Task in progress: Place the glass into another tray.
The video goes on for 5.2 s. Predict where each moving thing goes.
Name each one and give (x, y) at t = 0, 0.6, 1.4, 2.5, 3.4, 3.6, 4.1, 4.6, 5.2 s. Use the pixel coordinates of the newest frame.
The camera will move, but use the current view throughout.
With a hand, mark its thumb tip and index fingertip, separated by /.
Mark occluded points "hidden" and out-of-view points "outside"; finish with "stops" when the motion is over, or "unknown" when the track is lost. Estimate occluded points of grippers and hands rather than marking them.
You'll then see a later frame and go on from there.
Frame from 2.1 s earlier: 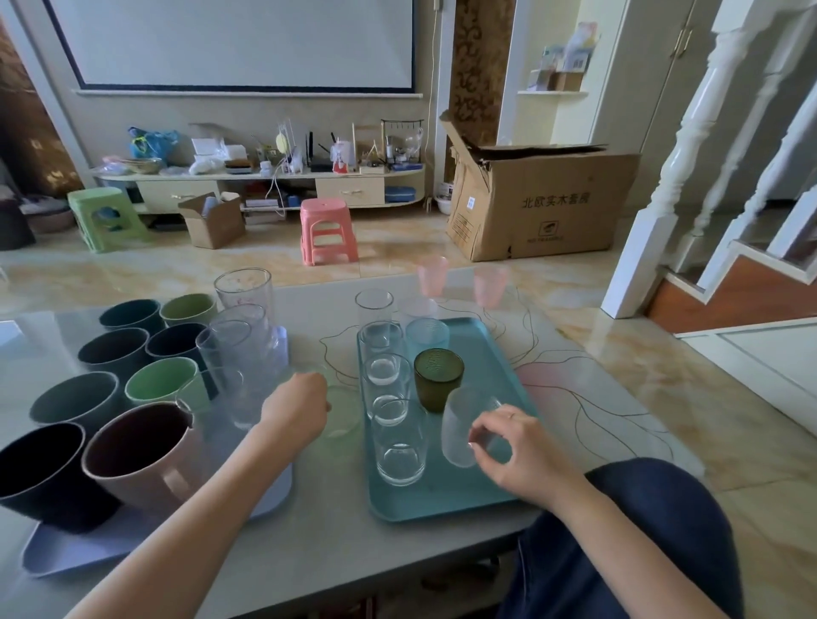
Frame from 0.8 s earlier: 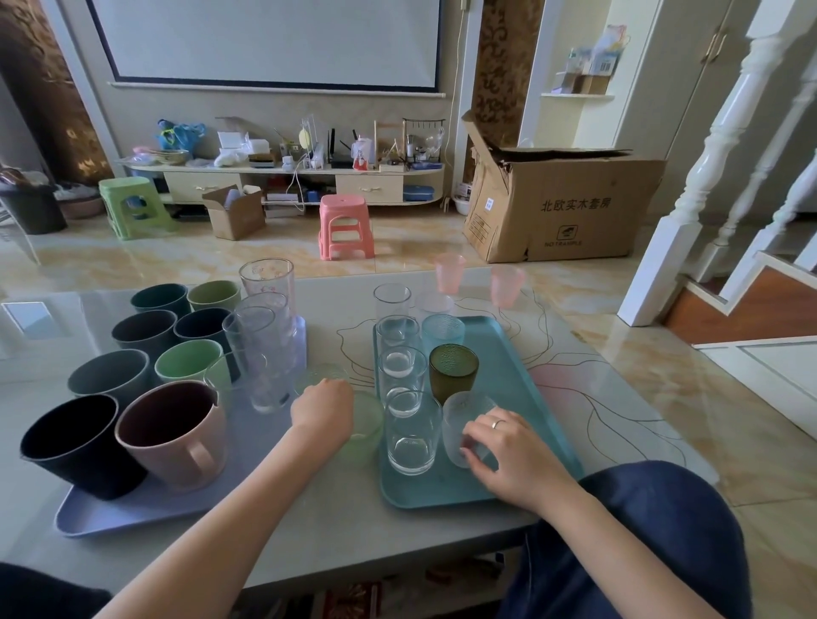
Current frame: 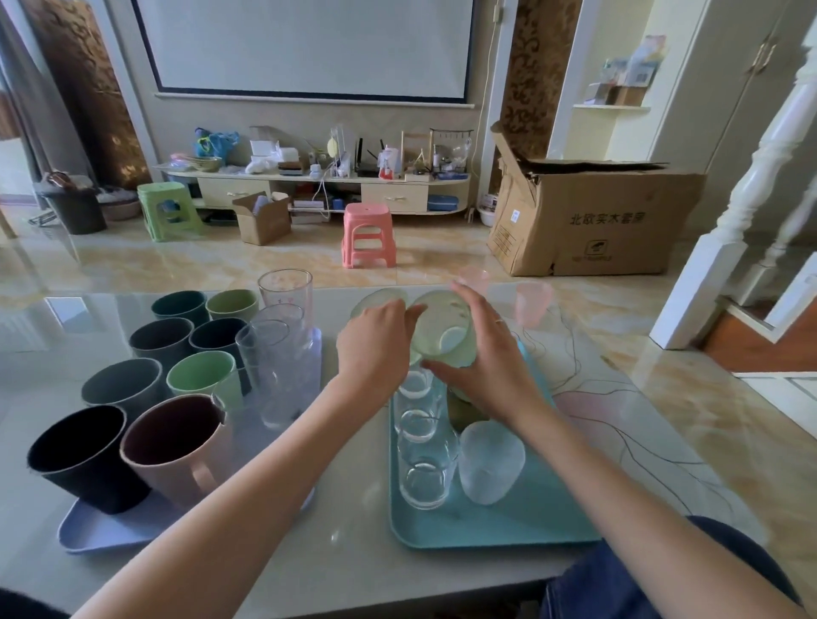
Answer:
light green textured glass: (443, 327) (501, 331) (512, 326) (511, 323) (502, 323) stops
light green textured glass: (378, 308) (464, 272) (561, 302) (520, 356) stops
pink textured glass: (474, 279) (474, 279) (474, 279) (474, 279) (483, 286) (480, 288) (488, 263) (563, 359) (546, 405)
pink textured glass: (532, 304) (532, 304) (532, 304) (532, 304) (533, 302) (527, 303) (540, 306) (621, 362) (586, 345)
left hand: (418, 297)/(395, 326) (469, 262)/(460, 283) (518, 271)/(521, 273) (498, 331)/(496, 328) (472, 280)/(485, 266) (473, 288)/(476, 275) (484, 261)/(485, 265) (556, 349)/(558, 356) (533, 412)/(540, 411)
right hand: (418, 362)/(450, 283) (484, 341)/(511, 314) (536, 330)/(567, 287) (504, 392)/(516, 350) (542, 321)/(541, 291) (531, 314)/(530, 295) (548, 315)/(542, 315) (622, 375)/(617, 376) (590, 358)/(590, 360)

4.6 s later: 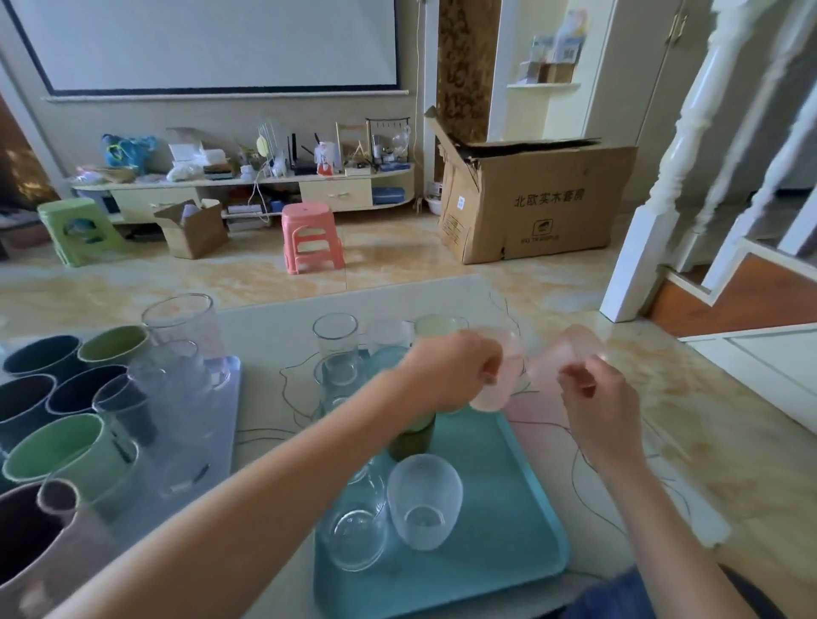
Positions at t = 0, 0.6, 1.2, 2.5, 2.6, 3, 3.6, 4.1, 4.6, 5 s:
pink textured glass: (498, 370) (486, 423) (470, 420) (470, 420) (470, 420) (470, 420) (470, 420) (463, 414) (462, 405) (462, 405)
pink textured glass: (563, 360) (527, 345) (532, 340) (538, 386) (535, 421) (496, 488) stops
dark olive glass: (412, 438) (412, 438) (412, 438) (412, 438) (412, 438) (412, 438) (409, 423) (415, 422) stops
left hand: (487, 361)/(491, 368) (473, 433)/(481, 429) (445, 379)/(453, 378) (443, 385)/(439, 383) (442, 383)/(439, 383) (445, 379)/(438, 374) (409, 398)/(413, 403) (401, 418)/(423, 427) (413, 437)/(416, 439) (403, 460)/(399, 464)
right hand: (563, 377)/(559, 380) (529, 362)/(529, 365) (537, 355)/(538, 360) (549, 416)/(552, 418) (550, 459)/(555, 463) (513, 520)/(508, 519) (503, 407)/(488, 409) (487, 417)/(480, 418) (483, 444)/(503, 444) (491, 450)/(496, 453)

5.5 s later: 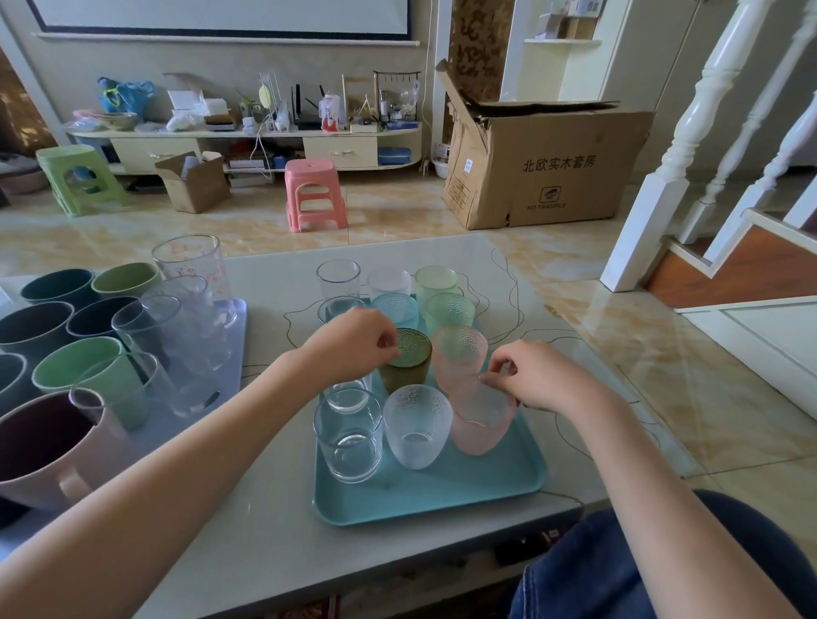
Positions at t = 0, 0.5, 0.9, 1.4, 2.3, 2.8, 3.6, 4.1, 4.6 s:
pink textured glass: (483, 415) (482, 414) (482, 414) (473, 391) stops
teal plastic tray: (423, 391) (423, 391) (423, 391) (423, 391) (415, 384) (407, 374) stops
left hand: (397, 347)/(390, 358) (384, 339)/(382, 332) (381, 343)/(389, 342) (357, 323)/(367, 321) (320, 394)/(317, 395) (288, 312)/(295, 313) (317, 274)/(329, 270) (314, 272)/(334, 273) (310, 271)/(342, 278)
right hand: (478, 376)/(495, 386) (488, 371)/(492, 384) (484, 373)/(489, 384) (500, 349)/(508, 374) (515, 391)/(519, 408) (480, 299)/(474, 308) (444, 261)/(427, 259) (444, 251)/(427, 258) (449, 260)/(425, 265)

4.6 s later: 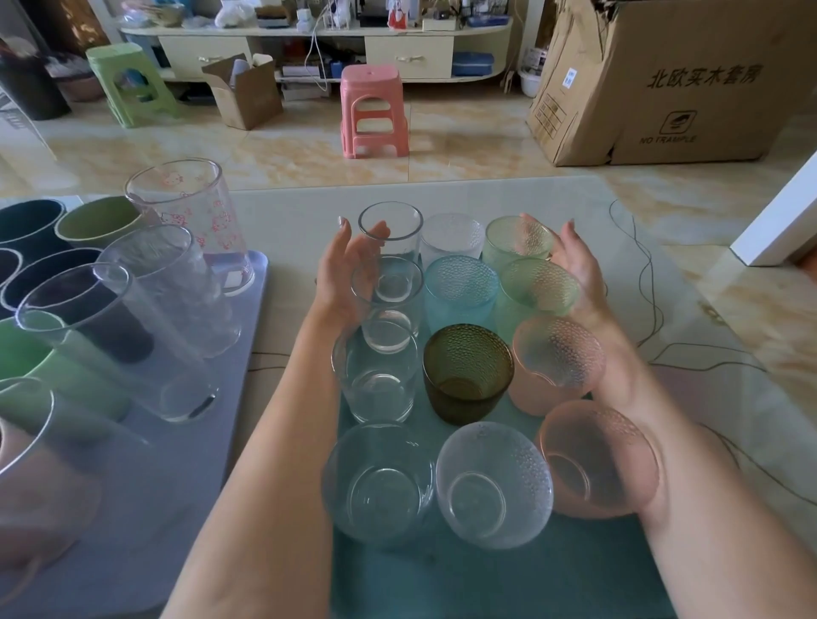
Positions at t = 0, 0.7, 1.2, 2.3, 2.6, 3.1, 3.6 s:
left hand: (351, 226)/(395, 238) (354, 232)/(390, 249) (348, 237)/(383, 248) (337, 264)/(373, 264) (315, 305)/(363, 293) (310, 334)/(355, 325) (360, 452)/(334, 362)
right hand: (561, 223)/(519, 225) (566, 226)/(530, 233) (586, 244)/(547, 242) (595, 292)/(537, 297) (634, 321)/(584, 304) (643, 346)/(582, 323) (644, 373)/(587, 342)

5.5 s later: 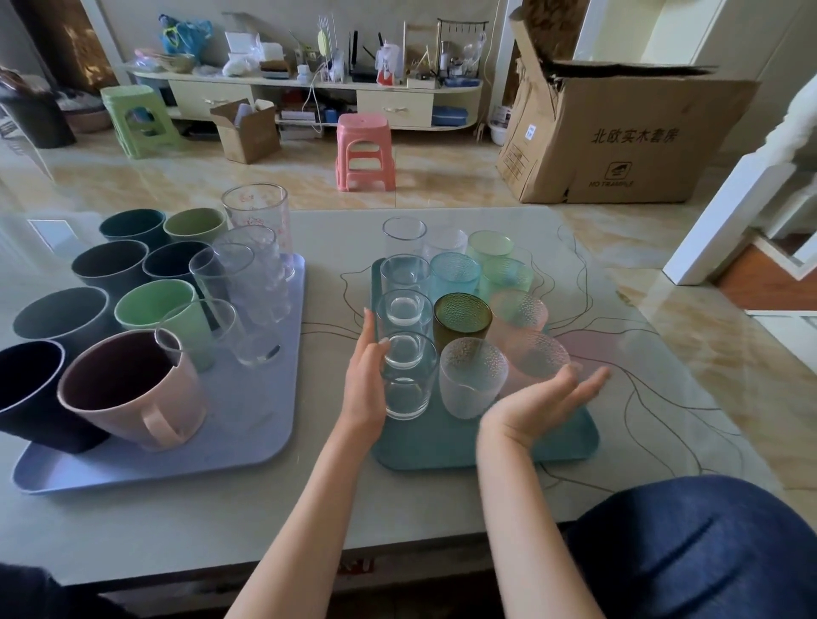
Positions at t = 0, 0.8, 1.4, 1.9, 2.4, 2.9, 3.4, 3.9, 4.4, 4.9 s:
left hand: (389, 339)/(370, 304) (383, 256)/(372, 245) (413, 256)/(419, 236) (448, 288)/(449, 279) (431, 275)/(436, 268) (383, 299)/(392, 281) (386, 296)/(390, 274) (402, 332)/(365, 325) (394, 317)/(370, 328) (381, 358)/(388, 353)
right hand: (578, 366)/(615, 368) (519, 266)/(507, 265) (515, 264)/(504, 265) (517, 267)/(513, 264) (521, 261)/(516, 263) (531, 301)/(530, 303) (532, 294)/(545, 304) (542, 365)/(570, 373) (553, 320)/(583, 376) (564, 386)/(584, 407)

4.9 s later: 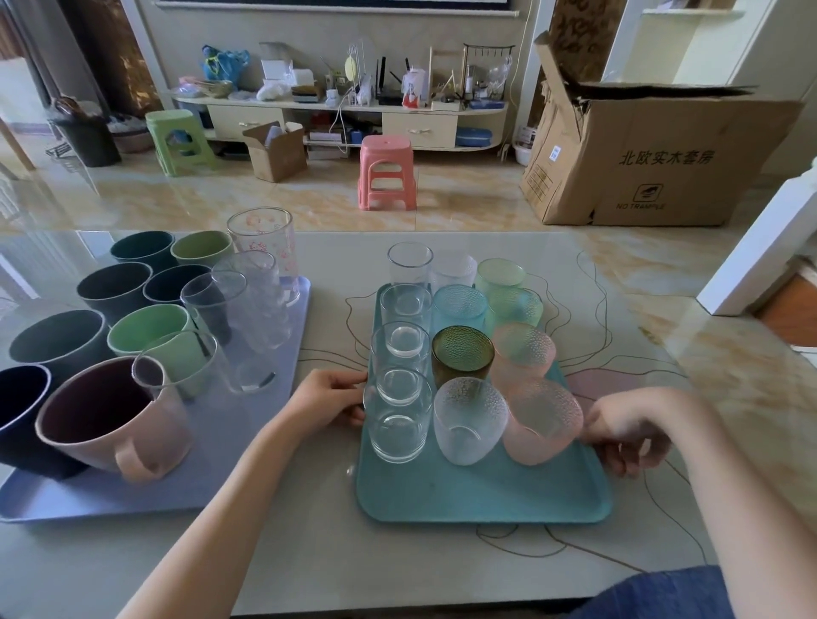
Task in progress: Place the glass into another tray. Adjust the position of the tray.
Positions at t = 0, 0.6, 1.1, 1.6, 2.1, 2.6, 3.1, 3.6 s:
teal plastic tray: (472, 385) (493, 362) stops
left hand: (377, 392)/(384, 386) (397, 368)/(397, 357) (379, 340)/(385, 333) (416, 244)/(430, 247) (422, 255)/(427, 258) (392, 222)/(423, 220) outside (51, 398)/(64, 390)
right hand: (576, 432)/(598, 459) (589, 405)/(602, 431) (545, 263)/(535, 266) (478, 264)/(471, 263) (490, 269)/(470, 268) (510, 228)/(462, 230) (298, 405)/(316, 389) (281, 399)/(291, 401)

